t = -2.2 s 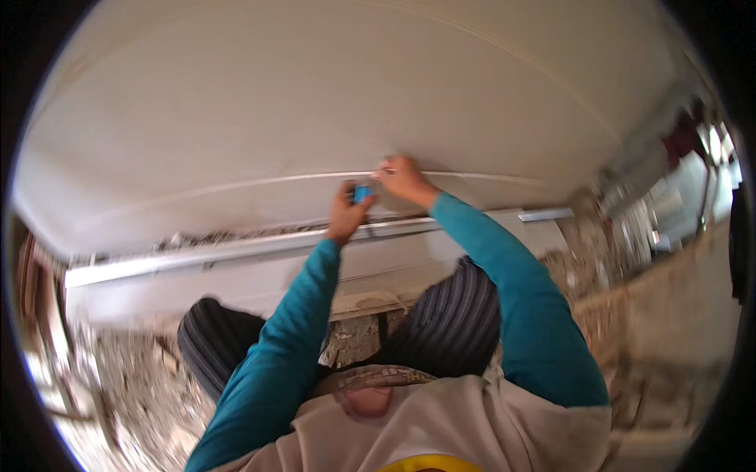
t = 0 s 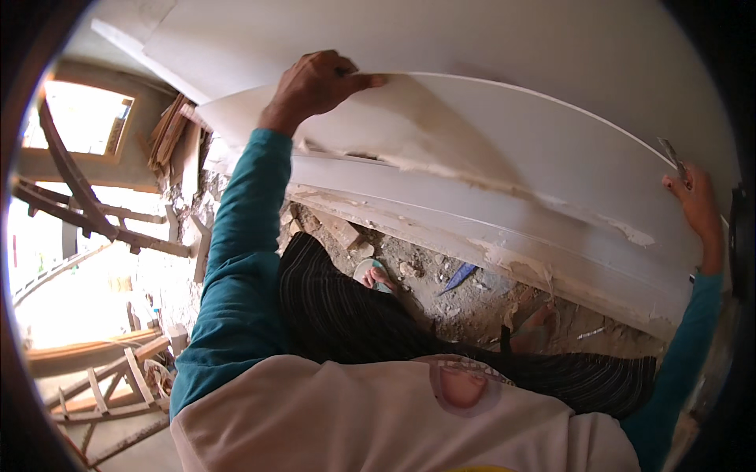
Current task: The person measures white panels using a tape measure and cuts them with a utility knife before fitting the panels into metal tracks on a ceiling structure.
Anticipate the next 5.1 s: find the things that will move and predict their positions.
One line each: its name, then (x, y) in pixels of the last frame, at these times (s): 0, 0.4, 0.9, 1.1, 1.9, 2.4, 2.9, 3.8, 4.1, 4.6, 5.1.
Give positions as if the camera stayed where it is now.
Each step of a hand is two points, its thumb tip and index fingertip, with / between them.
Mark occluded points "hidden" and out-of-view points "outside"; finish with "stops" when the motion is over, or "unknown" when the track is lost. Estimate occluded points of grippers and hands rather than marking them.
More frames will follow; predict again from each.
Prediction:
blue and black tape measure: (343, 68) (352, 164) (383, 149) (385, 150) hidden hidden (342, 223) (341, 203) (340, 218) (363, 250) (355, 373)
red utility knife: (677, 164) (609, 214) (596, 218) (596, 200) (562, 202) (570, 200) (552, 181) (424, 120) (401, 114) (465, 124) (522, 269)
wide white panel with a torn edge: (484, 144) (491, 227) (489, 231) (481, 231) (432, 217) (441, 212) (436, 214) (418, 217) stops
left hand: (380, 82)/(349, 82) (395, 166)/(362, 166) (399, 169)/(379, 156) (404, 172)/(386, 156) (368, 225)/(377, 239) (349, 230)/(361, 227) (346, 232)/(352, 221) (353, 208)/(356, 201) (352, 220)/(358, 223) (380, 246)/(394, 248) (367, 371)/(378, 373)
right hand: (668, 175)/(677, 170) (604, 229)/(620, 232) (585, 227)/(598, 227) (581, 220)/(591, 215) (555, 213)/(569, 208) (561, 209)/(575, 206) (543, 185)/(553, 180) (400, 131)/(409, 134) (385, 127)/(393, 128) (445, 138)/(453, 140) (502, 263)/(506, 269)

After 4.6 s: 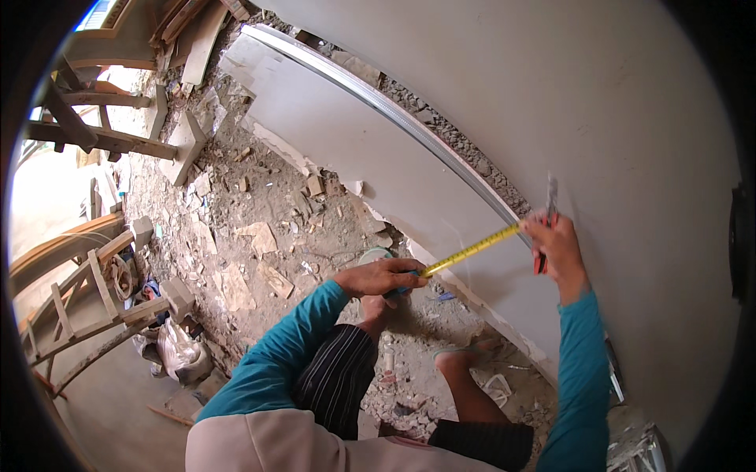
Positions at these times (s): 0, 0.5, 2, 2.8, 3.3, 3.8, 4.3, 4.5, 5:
blue and black tape measure: (404, 282) (368, 381) (253, 176) (255, 137) (255, 131) stops
red utility knife: (547, 228) (512, 363) (502, 336) (323, 109) (308, 94) (300, 85) stops
left hand: (421, 286)/(426, 280) (385, 392)/(383, 381) (255, 150)/(258, 164) (259, 123)/(262, 135) stops
right hand: (524, 225)/(528, 231) (503, 351)/(503, 355) (488, 344)/(496, 339) (314, 115)/(327, 116) (290, 86)/(302, 88) stops

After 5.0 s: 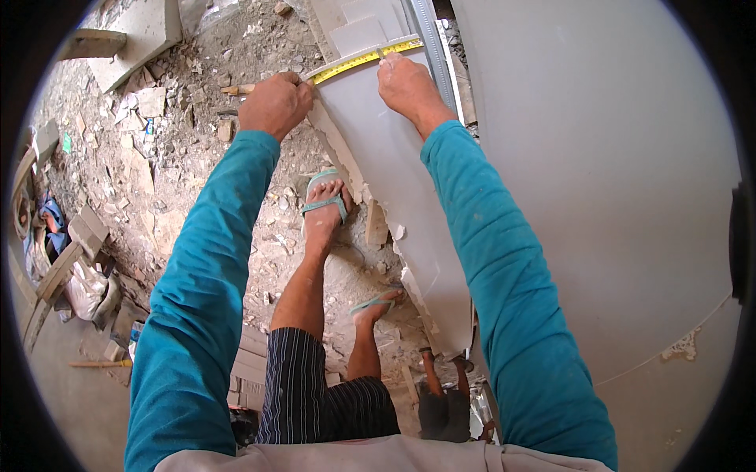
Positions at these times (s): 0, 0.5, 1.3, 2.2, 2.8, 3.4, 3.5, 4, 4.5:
blue and black tape measure: (295, 93) (347, 132) (401, 308) (366, 316) (379, 372) (389, 407) (386, 410) (401, 410) (422, 392)
red utility knife: (390, 68) (384, 54) (369, 62) (373, 354) (375, 426) (313, 433) (314, 433) (351, 410) (422, 415)
left hand: (308, 84)/(298, 90) (357, 131)/(345, 132) (420, 320)/(414, 316) (375, 316)/(365, 314) (394, 363)/(381, 361) (406, 398)/(394, 393) (404, 401)/(392, 395) (410, 404)/(406, 401) (432, 387)/(428, 384)
right hand: (385, 65)/(387, 66) (379, 71)/(381, 74) (369, 75)/(375, 77) (442, 302)/(450, 294) (375, 422)/(369, 419) (313, 432)/(312, 433) (312, 433)/(311, 434) (350, 414)/(349, 410) (419, 417)/(423, 413)

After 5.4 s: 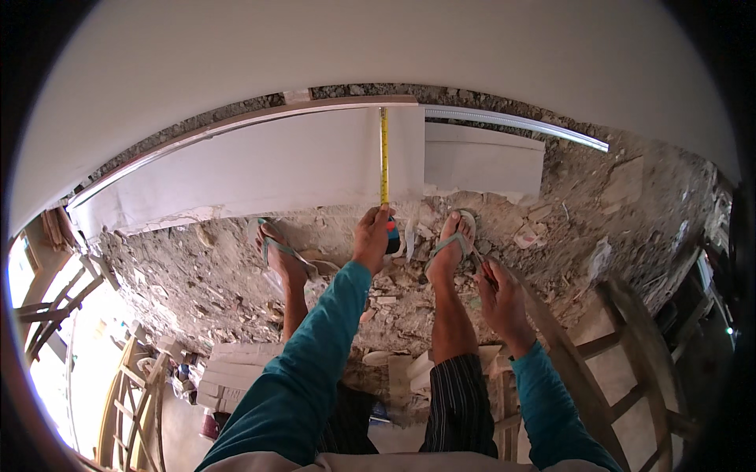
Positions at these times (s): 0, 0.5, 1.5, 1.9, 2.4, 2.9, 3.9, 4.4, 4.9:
blue and black tape measure: (390, 235) (395, 228) (394, 227) (395, 227) (394, 227) (400, 228) (414, 328) (396, 319) (389, 312)
red utility knife: (488, 273) (464, 249) (400, 138) (398, 138) (394, 140) (432, 143) (446, 147) stops
left hand: (384, 207)/(390, 213) (390, 203)/(397, 210) (388, 201)/(398, 205) (390, 200)/(400, 203) (390, 199)/(401, 203) (394, 201)/(402, 207) (425, 320)/(425, 319) (409, 314)/(408, 312) (401, 308)/(399, 308)
right hand: (479, 278)/(485, 259) (458, 255)/(465, 237) (401, 142)/(403, 138) (399, 139)/(397, 130) (402, 142)/(411, 141) (397, 145)/(401, 140) (404, 149)/(408, 146) stops

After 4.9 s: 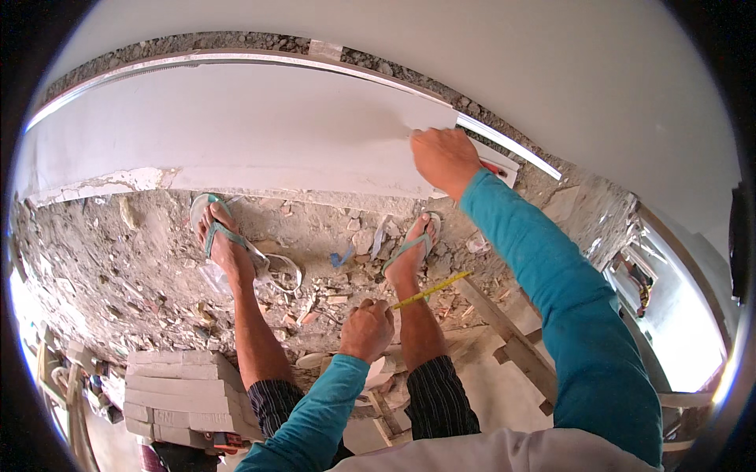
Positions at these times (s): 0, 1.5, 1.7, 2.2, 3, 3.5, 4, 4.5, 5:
blue and black tape measure: (378, 315) (438, 214) (450, 185) (459, 187) stops
red utility knife: (470, 159) (465, 214) (471, 178) (464, 121) hidden hidden hidden hidden hidden
long silver metal track: (230, 57) (230, 57) (230, 57) (255, 61) (247, 67) (209, 88) (193, 77) (195, 138) (222, 140)
narrow white panel strip: (219, 51) (219, 51) (219, 51) (219, 51) (241, 44) (253, 46) stops
left hand: (390, 311)/(385, 310) (382, 286)/(360, 272) (376, 278)/(360, 271) (304, 188)/(288, 183) (291, 193)/(290, 188) (248, 174)/(247, 190) (187, 64)/(195, 76) (170, 125)/(172, 137) (177, 145)/(172, 142)
right hand: (422, 148)/(424, 147) (450, 214)/(448, 206) (463, 182)/(468, 172) (466, 131)/(465, 111) (502, 140)/(508, 124) (508, 168)/(511, 151) (514, 163)/(519, 147) (475, 181)/(478, 162) (459, 189)/(461, 172)

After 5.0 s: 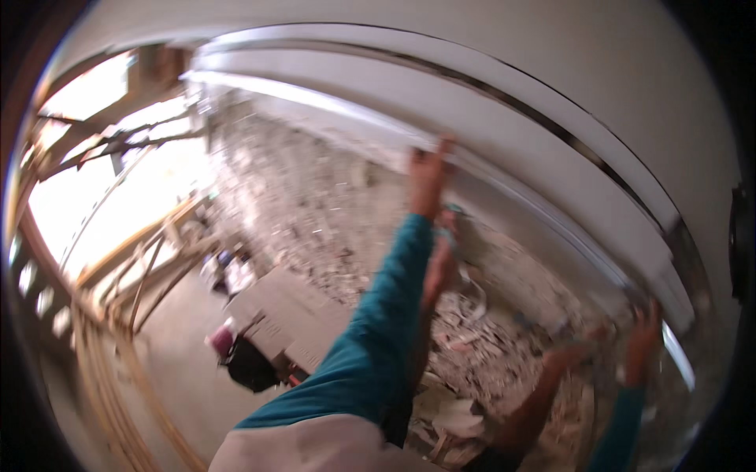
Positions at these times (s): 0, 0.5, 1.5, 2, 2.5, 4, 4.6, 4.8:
red utility knife: hidden (624, 312) (631, 291) (630, 287) hidden hidden (472, 148) (463, 157)
long silver metal track: (467, 159) (513, 217) (517, 195) (535, 199) (452, 120) (452, 120) (291, 88) (291, 93)
left hand: (435, 148)/(429, 143) (424, 138)/(420, 150) (428, 126)/(420, 142) (417, 147)/(419, 166) (491, 400)/(484, 383) (240, 119)/(247, 121) (248, 74)/(249, 90) (251, 77)/(254, 88)
right hand: (639, 306)/(648, 290) (622, 311)/(636, 295) (630, 294)/(642, 273) (628, 288)/(648, 265) (559, 406)/(573, 394) (511, 290)/(549, 269) (467, 152)/(484, 124) (457, 153)/(474, 132)

